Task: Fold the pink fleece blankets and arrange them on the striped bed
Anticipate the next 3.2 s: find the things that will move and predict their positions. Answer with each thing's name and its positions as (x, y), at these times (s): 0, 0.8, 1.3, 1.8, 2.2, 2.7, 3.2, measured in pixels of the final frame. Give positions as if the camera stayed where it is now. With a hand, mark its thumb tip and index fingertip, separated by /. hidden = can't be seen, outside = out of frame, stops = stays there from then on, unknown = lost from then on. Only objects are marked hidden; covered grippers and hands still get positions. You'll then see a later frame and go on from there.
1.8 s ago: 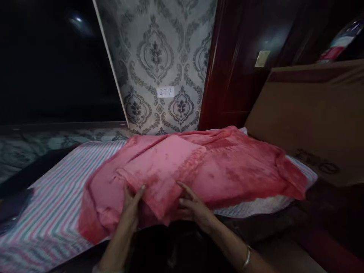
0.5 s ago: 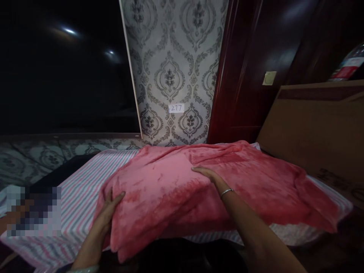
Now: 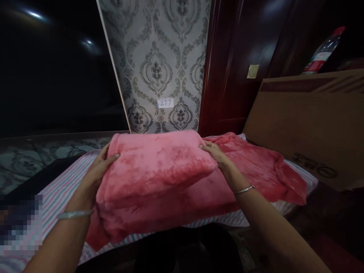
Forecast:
folded pink fleece blanket: (156, 165) (162, 180) (163, 181) (158, 179) (159, 181) (176, 181) (172, 186)
left hand: (121, 152)/(117, 145) (189, 196)/(197, 180) (188, 190)/(194, 177) (181, 173)/(180, 172) (188, 195)/(197, 185) (152, 209)/(155, 189) (121, 212)/(130, 196)
right hand: (198, 147)/(196, 145) (213, 186)/(209, 178) (212, 187)/(208, 177) (203, 163)/(199, 164) (195, 154)/(194, 150) (209, 183)/(210, 175) unknown

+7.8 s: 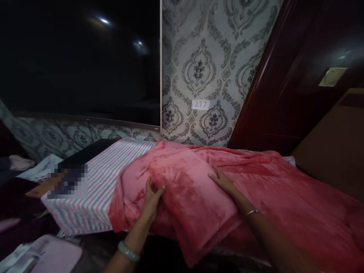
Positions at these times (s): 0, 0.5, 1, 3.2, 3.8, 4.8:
folded pink fleece blanket: (192, 199) (193, 186) (181, 199) (179, 193) (183, 184) (184, 180)
left hand: (165, 184)/(152, 174) (160, 158)/(156, 141) (174, 155)/(173, 148) unknown
right hand: (210, 174)/(213, 165) (216, 168)/(216, 156) (195, 163)/(194, 154) (196, 164)/(198, 154) (193, 196)/(199, 182) (215, 196)/(220, 183)

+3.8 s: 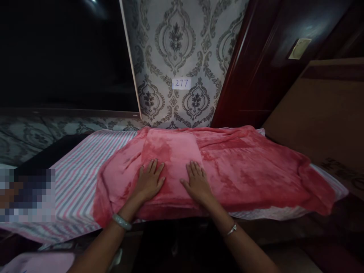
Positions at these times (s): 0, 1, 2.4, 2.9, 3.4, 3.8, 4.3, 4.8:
folded pink fleece blanket: (171, 171) (171, 168) (201, 194) (201, 186) (177, 179) (178, 176) (180, 174) (180, 173)
left hand: (163, 177)/(163, 164) (144, 173)/(143, 173) (139, 167)/(151, 168) (145, 162)/(143, 155) (130, 183)/(126, 179) (157, 193)/(157, 178) (155, 197)/(155, 182) (153, 197)/(155, 181)
right hand: (182, 180)/(187, 166) (202, 176)/(206, 163) (237, 220)/(231, 208) unknown

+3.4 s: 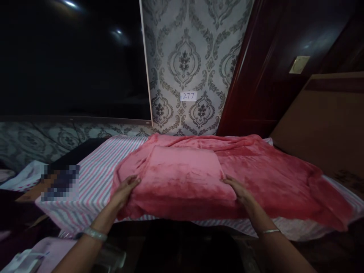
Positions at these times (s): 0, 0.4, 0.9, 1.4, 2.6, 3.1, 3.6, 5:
left hand: (142, 176)/(138, 175) (164, 188)/(165, 176) (162, 193)/(163, 179) (161, 194)/(163, 179) (196, 203)/(197, 189) (200, 201)/(201, 184) (215, 208)/(219, 191) (167, 181)/(163, 168)
right hand: (222, 179)/(218, 174) (187, 171)/(180, 161) (156, 164)/(153, 155) (158, 155)/(157, 149) (184, 155)/(182, 149) (191, 155)/(188, 149) (198, 156)/(197, 150) (198, 178)/(195, 169)

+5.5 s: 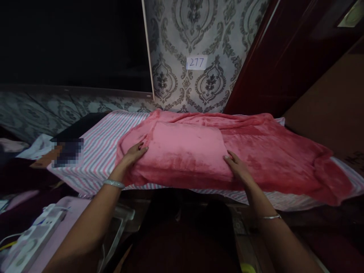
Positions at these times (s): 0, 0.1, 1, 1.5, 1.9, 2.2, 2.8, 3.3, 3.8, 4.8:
folded pink fleece blanket: (187, 152) (187, 152) (191, 151) (181, 151) (179, 149) (182, 150) (186, 152) (183, 153) (181, 150) (180, 150)
left hand: (146, 147)/(142, 143) (147, 147)/(143, 142) (160, 171)/(162, 157) (161, 176)/(163, 165) (166, 178)/(163, 169) (164, 179)/(161, 167) (188, 179)/(191, 165) (188, 177)/(190, 164) (206, 175)/(212, 161) (209, 180)/(221, 166)
right hand: (223, 156)/(224, 151) (221, 155)/(222, 149) (164, 152)/(157, 144) (152, 136)/(151, 130) (155, 137)/(153, 132) (157, 136)/(155, 129) (173, 142)/(170, 135) (173, 134)/(171, 128) (195, 142)/(192, 135) (204, 127)/(205, 125)

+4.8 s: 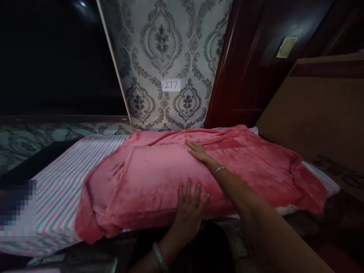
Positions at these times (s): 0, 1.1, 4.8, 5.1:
folded pink fleece blanket: (164, 178) (169, 182) (166, 186) (166, 182)
left hand: (198, 213)/(209, 195) (123, 192)/(120, 181) (129, 154)/(125, 158) unknown
right hand: (187, 149)/(188, 144) (211, 181)/(209, 172) (196, 153)/(200, 156) (196, 152)/(197, 155)

